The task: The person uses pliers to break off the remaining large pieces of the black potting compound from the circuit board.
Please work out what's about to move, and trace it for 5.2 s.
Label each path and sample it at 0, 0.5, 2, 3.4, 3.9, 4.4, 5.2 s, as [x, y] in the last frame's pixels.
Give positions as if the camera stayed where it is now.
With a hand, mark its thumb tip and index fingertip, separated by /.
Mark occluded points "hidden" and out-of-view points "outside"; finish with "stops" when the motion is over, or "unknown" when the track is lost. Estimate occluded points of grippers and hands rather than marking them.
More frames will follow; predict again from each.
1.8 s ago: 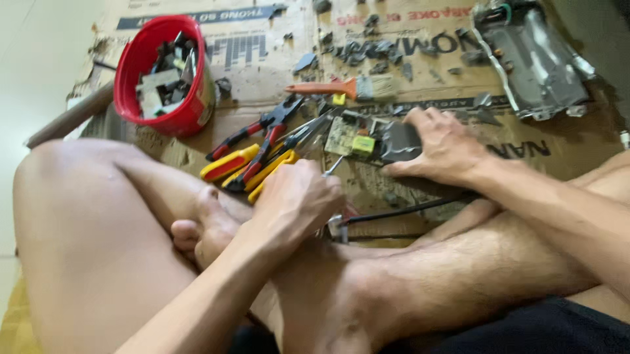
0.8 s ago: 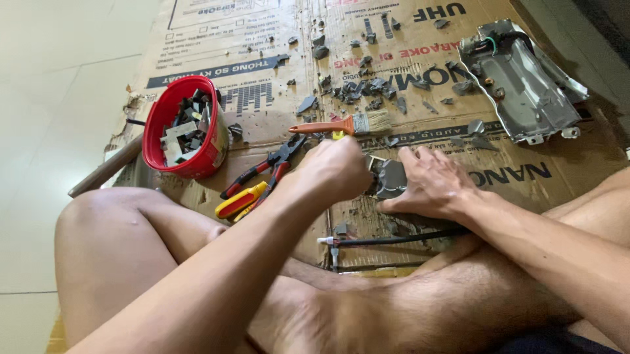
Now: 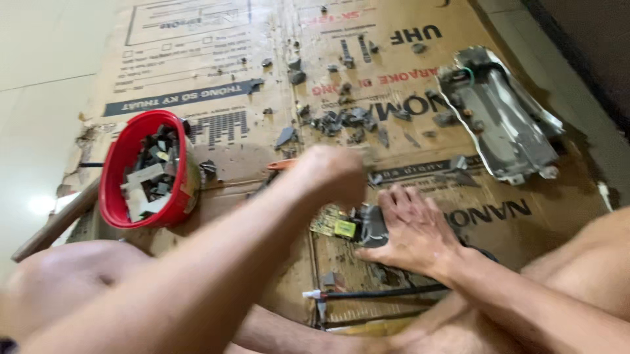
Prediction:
wooden-handled screwdriver: hidden hidden hidden hidden [328, 254] [320, 233] [334, 241]
left hand: [351, 206]/[345, 193] [331, 240]/[334, 243] [344, 259]/[336, 261] [327, 229]/[329, 234] [330, 270]/[334, 237] [315, 239]/[323, 230] [341, 254]/[338, 253]
right hand: [352, 255]/[382, 206] [361, 254]/[383, 206] [365, 241]/[377, 212] [350, 258]/[375, 212] [350, 260]/[377, 208] [349, 253]/[364, 208] [343, 256]/[367, 203]

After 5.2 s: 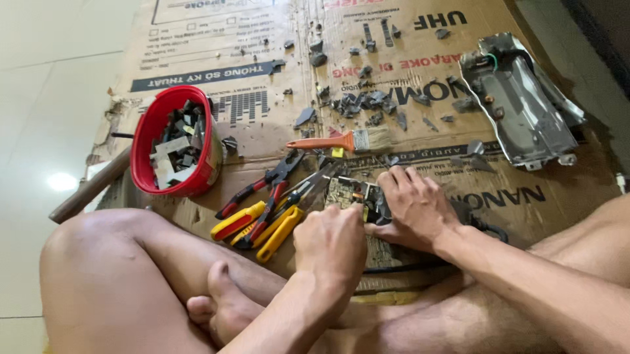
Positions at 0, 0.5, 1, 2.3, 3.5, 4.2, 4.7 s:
potted circuit board with black cable: [385, 205] [386, 206] [394, 206] [392, 206] [391, 206] [393, 206] [401, 181]
wooden-handled screwdriver: [350, 213] [358, 217] hidden [355, 227] [336, 210] [313, 199] [294, 190]
left hand: [356, 226]/[353, 225] [357, 231]/[357, 229] [365, 186]/[354, 189] [357, 228]/[362, 240] [315, 220]/[324, 227] [357, 208]/[361, 210] [296, 193]/[301, 188]
right hand: [356, 231]/[382, 181] [360, 235]/[382, 188] [374, 236]/[399, 191] [377, 241]/[393, 182] [386, 232]/[390, 187] [380, 239]/[396, 187] [398, 131]/[382, 178]

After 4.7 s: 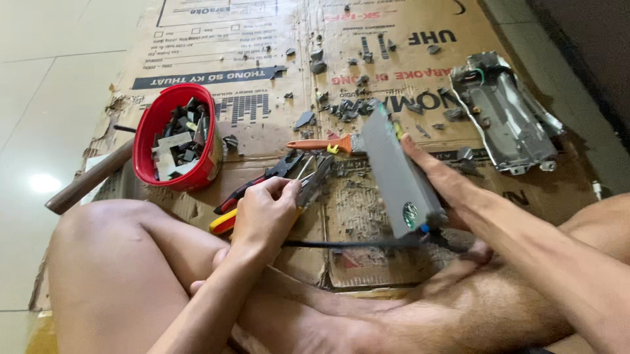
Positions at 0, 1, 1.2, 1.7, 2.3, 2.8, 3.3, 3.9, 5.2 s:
potted circuit board with black cable: [399, 175] [391, 190] [397, 188] [394, 187] [399, 191] [399, 198] [392, 182] [381, 192] [382, 207]
wooden-handled screwdriver: [297, 181] [314, 238] [312, 239] [317, 243] [320, 233] [353, 198] hidden hidden hidden
yellow-handled knife: [310, 185] [310, 185] [310, 185] [293, 203] [277, 195] [288, 212] stops
left hand: [299, 184]/[303, 182] [302, 222]/[294, 220] [300, 224]/[288, 203] [293, 213]/[288, 199] [307, 233]/[303, 236] [351, 204]/[344, 219] [369, 202]/[362, 212] [367, 195]/[361, 203] [346, 204]/[341, 220]
right hand: [397, 127]/[380, 172] [368, 208]/[366, 171] [367, 199]/[371, 184] [386, 210]/[391, 167] [383, 224]/[405, 186] [383, 226]/[405, 182] [368, 206]/[408, 178] [390, 213]/[389, 185] [355, 217]/[388, 185]

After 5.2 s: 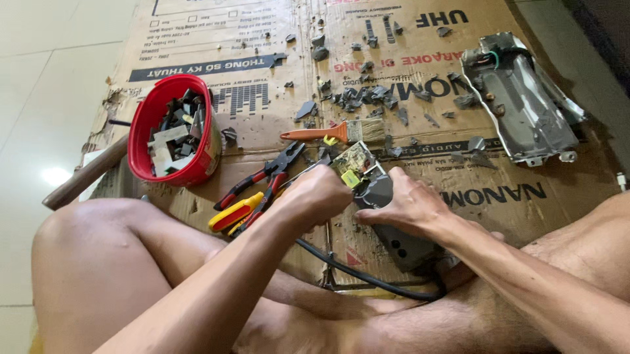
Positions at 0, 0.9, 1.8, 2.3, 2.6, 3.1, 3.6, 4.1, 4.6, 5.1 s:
potted circuit board with black cable: [384, 202] [379, 192] [379, 192] [382, 192] [396, 196] [390, 197] [394, 197] [391, 189] [380, 179] [388, 168]
wooden-handled screwdriver: hidden [351, 211] [355, 201] [347, 191] [322, 210] [327, 212] [332, 222] [339, 237] stops
red and black pliers: [271, 172] [271, 172] [271, 172] [271, 172] [271, 172] [271, 172] [271, 172] [273, 172] [275, 175] [290, 143]
left hand: [346, 199]/[341, 215] [356, 209]/[349, 213] [357, 203]/[345, 199] [350, 193]/[348, 203] [329, 216]/[321, 212] [339, 227]/[324, 217] [341, 236]/[329, 224] [271, 191]/[251, 174] [270, 187]/[254, 177] [273, 162]/[286, 128]
right hand: [355, 213]/[390, 178] [365, 209]/[389, 182] [360, 207]/[392, 179] [364, 204]/[393, 179] [368, 204]/[394, 169] [345, 179]/[383, 151] [358, 168]/[388, 149] [381, 211]/[372, 165] [360, 185]/[372, 173] [371, 165]/[382, 159]

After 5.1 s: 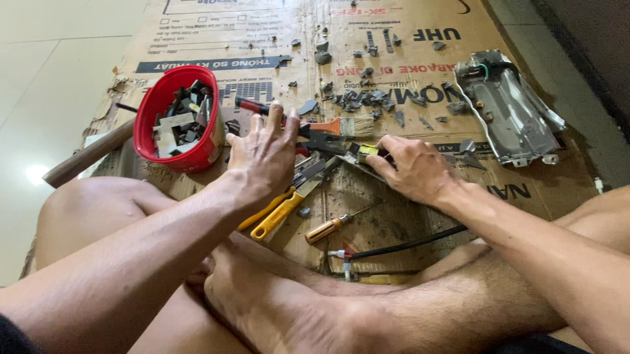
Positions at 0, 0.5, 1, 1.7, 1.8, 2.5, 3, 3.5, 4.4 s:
potted circuit board with black cable: [386, 162] [380, 165] [385, 175] [387, 177] [388, 176] [382, 172] [386, 171] [383, 171] [392, 172]
red and black pliers: [293, 134] [319, 135] [320, 144] [319, 148] [321, 147] [324, 144] [328, 144] [324, 147] [329, 196]
left hand: [277, 148]/[292, 117] [306, 151]/[327, 116] [312, 165]/[320, 140] [310, 163]/[320, 142] [309, 162]/[321, 142] [313, 161]/[320, 145] [323, 167]/[327, 146] [316, 172]/[319, 150] [363, 184]/[342, 203]
right hand: [371, 158]/[381, 155] [367, 165]/[377, 161] [369, 188]/[372, 159] [373, 200]/[392, 167] [374, 200]/[393, 168] [367, 179]/[372, 167] [367, 174]/[372, 165] [367, 177]/[371, 164] [385, 190]/[400, 158]

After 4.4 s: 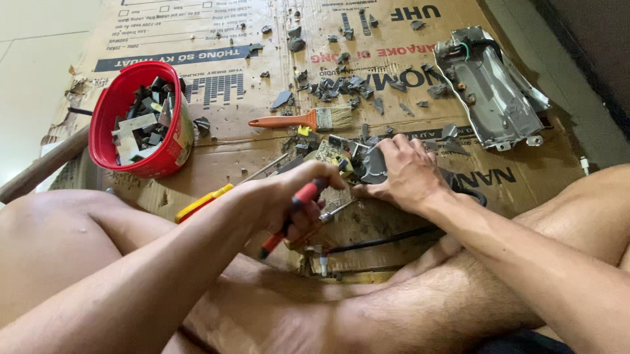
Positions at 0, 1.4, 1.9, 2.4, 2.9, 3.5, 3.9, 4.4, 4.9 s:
red and black pliers: [307, 197] [287, 155] [297, 140] [307, 141] [308, 139] [325, 208] [315, 213] [249, 145] [229, 179]
left hand: [341, 184]/[321, 204] [275, 171]/[279, 146] [280, 163]/[307, 104] [288, 154]/[319, 102] [298, 149]/[292, 134] [344, 195]/[324, 203] [344, 185]/[339, 194] [262, 160]/[241, 163] [292, 219]/[281, 198]
right hand: [367, 185]/[382, 150] [353, 173]/[351, 151] [351, 171]/[357, 156] [352, 171]/[356, 159] [354, 172]/[359, 159] [366, 189]/[381, 146] [360, 177]/[383, 140] [332, 172]/[359, 134] [347, 164]/[358, 148]

